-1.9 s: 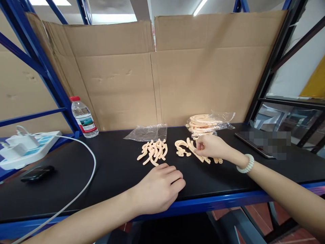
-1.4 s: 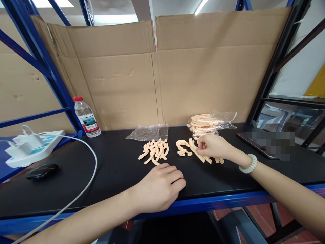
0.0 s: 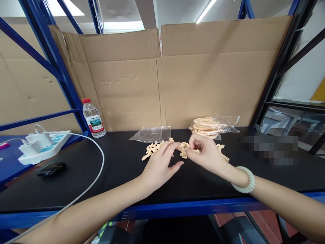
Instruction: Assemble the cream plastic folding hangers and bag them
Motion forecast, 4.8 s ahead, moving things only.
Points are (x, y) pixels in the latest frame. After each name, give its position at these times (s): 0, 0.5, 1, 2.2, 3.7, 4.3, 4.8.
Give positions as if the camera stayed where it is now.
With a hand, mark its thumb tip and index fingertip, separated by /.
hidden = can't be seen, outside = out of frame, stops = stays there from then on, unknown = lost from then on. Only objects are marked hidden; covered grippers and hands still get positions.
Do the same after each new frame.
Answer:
cream plastic hanger arm: (186, 150) (165, 162) (166, 167) (163, 166) (156, 163) (157, 161) (154, 164)
cream plastic hanger hook: (184, 145) (184, 145) (183, 145) (182, 147) (187, 148) (186, 150) (190, 155)
left hand: (179, 161)/(182, 148) (175, 165)/(177, 165) (176, 169)/(174, 168) (172, 166)/(170, 164) (169, 163)/(163, 164) (172, 164)/(166, 163) (172, 165)/(165, 165)
right hand: (186, 150)/(195, 151) (191, 131)/(193, 137) (182, 150)/(190, 156) (189, 147)/(189, 148) (180, 163)/(181, 163) (180, 167)/(176, 167) (178, 170)/(175, 169)

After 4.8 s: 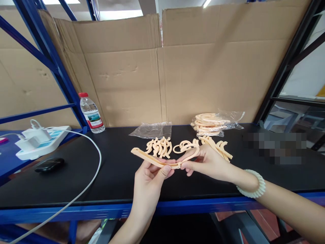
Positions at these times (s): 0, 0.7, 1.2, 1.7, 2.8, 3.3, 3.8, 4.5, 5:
cream plastic hanger arm: (154, 161) (151, 161) (151, 165) (151, 170) (152, 162) (151, 166) (149, 163) (147, 162) (146, 162)
cream plastic hanger hook: (192, 152) (193, 153) (192, 156) (192, 162) (188, 150) (182, 151) (180, 145) (173, 142) (167, 141)
left hand: (173, 163)/(166, 162) (170, 162)/(163, 162) (170, 161)/(166, 163) (170, 163)/(165, 167) (172, 160)/(162, 159) (179, 166)/(167, 165) (174, 161)/(165, 162) (170, 157)/(164, 159) (168, 156)/(164, 154)
right hand: (179, 168)/(176, 167) (179, 169)/(176, 167) (181, 172)/(173, 166) (181, 171)/(174, 170) (178, 169)/(178, 166) (187, 171)/(177, 150) (197, 148)/(199, 151) (207, 149)/(207, 150) (203, 148)/(207, 150)

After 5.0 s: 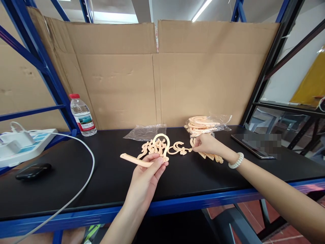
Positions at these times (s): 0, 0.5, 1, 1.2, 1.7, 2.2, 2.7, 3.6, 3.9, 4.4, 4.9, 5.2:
cream plastic hanger arm: (143, 163) (143, 164) (142, 164) (142, 166) (159, 165) (146, 166) (149, 168) (151, 175) stops
cream plastic hanger hook: (162, 142) (163, 143) (158, 145) (155, 154) (171, 162) (163, 151) (167, 156) (170, 165) (168, 169) stops
cream plastic hanger arm: (201, 152) (200, 152) (204, 148) (201, 146) (202, 157) (206, 151) (202, 163) (209, 164) (212, 168) stops
left hand: (164, 156)/(160, 155) (163, 156)/(162, 153) (165, 158)/(162, 154) (168, 162)/(166, 161) (183, 177)/(181, 182) (176, 165)/(172, 164) (180, 169)/(177, 168) (185, 176)/(181, 175) (183, 180)/(181, 179) (181, 182)/(181, 180) (182, 183)/(182, 182) (182, 184)/(182, 184)
right hand: (196, 149)/(200, 151) (193, 147)/(194, 144) (194, 144)/(201, 145) (197, 147)/(202, 145) (203, 157)/(206, 158) (215, 145)/(212, 147) (210, 153)/(203, 160) (191, 172)/(192, 170) (193, 175)/(193, 173) (193, 176)/(193, 173) (192, 176)/(192, 174) (190, 179)/(190, 176)

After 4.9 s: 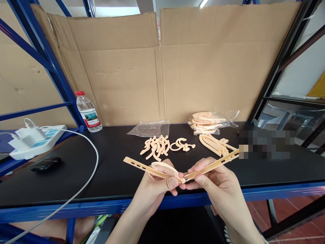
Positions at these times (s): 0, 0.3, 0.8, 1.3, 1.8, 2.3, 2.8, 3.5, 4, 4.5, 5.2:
cream plastic hanger arm: (152, 171) (152, 171) (152, 170) (153, 171) (151, 172) (146, 175) (150, 166) (163, 169) (165, 174) (166, 173) (163, 164)
cream plastic hanger hook: (166, 167) (166, 166) (165, 165) (161, 169) (164, 168) (166, 168) (163, 157) (175, 163) (177, 163) (176, 161) (172, 154)
cream plastic hanger arm: (215, 165) (213, 165) (217, 168) (209, 167) (211, 166) (215, 168) (200, 157) (200, 166) (201, 173) (199, 172) (209, 161)
left hand: (183, 181)/(183, 179) (183, 181)/(184, 181) (182, 180)/(181, 180) (177, 187)/(179, 184) (182, 181)/(181, 180) (181, 176)/(180, 176) (181, 169)/(179, 168) (172, 162)/(155, 139) (161, 161)/(154, 162) (155, 153)/(159, 153) (162, 150)/(164, 151)
right hand: (194, 173)/(194, 172) (192, 176)/(192, 174) (194, 175)/(193, 173) (189, 178)/(190, 176) (188, 176)/(188, 174) (187, 174)/(188, 175) (185, 164)/(188, 161) (194, 163)/(206, 141) (204, 165)/(205, 161) (190, 174)/(183, 164) (172, 171)/(175, 170)

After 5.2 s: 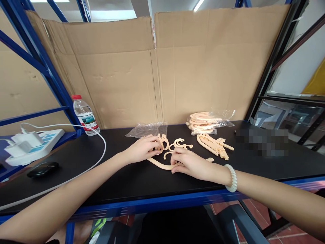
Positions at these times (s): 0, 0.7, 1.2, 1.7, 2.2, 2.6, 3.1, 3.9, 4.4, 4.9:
cream plastic hanger arm: (206, 161) (192, 166) stops
cream plastic hanger arm: (212, 142) (213, 139) (213, 138) (199, 144) (199, 142) (202, 137) (198, 134) (193, 135) (186, 139) (187, 136)
cream plastic hanger hook: (173, 147) (173, 147) (173, 147) (173, 147) (178, 146) (172, 131) (162, 143) (154, 135) (159, 137) (161, 136)
left hand: (160, 151)/(162, 153) (159, 144)/(162, 146) (157, 142)/(160, 142) (161, 144)/(165, 142) (181, 150)/(178, 147) (171, 136)/(173, 138) (162, 136)/(164, 140) (164, 136)/(164, 142) (171, 146)/(169, 140) (171, 148)/(171, 144)

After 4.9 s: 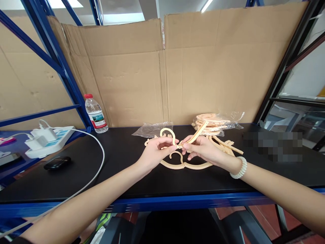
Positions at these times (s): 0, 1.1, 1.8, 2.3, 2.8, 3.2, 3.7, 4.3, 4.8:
cream plastic hanger arm: (196, 136) (203, 142) (204, 143) (205, 144) (209, 147) stops
cream plastic hanger hook: (169, 135) (176, 134) (174, 136) (174, 140) stops
left hand: (179, 148)/(179, 144) (180, 150)/(179, 146) (179, 151)/(178, 149) (178, 153)/(179, 150) stops
right hand: (183, 146)/(181, 146) (185, 154)/(188, 151) (186, 152)/(187, 151) (186, 152)/(189, 152) (188, 153)/(189, 154) stops

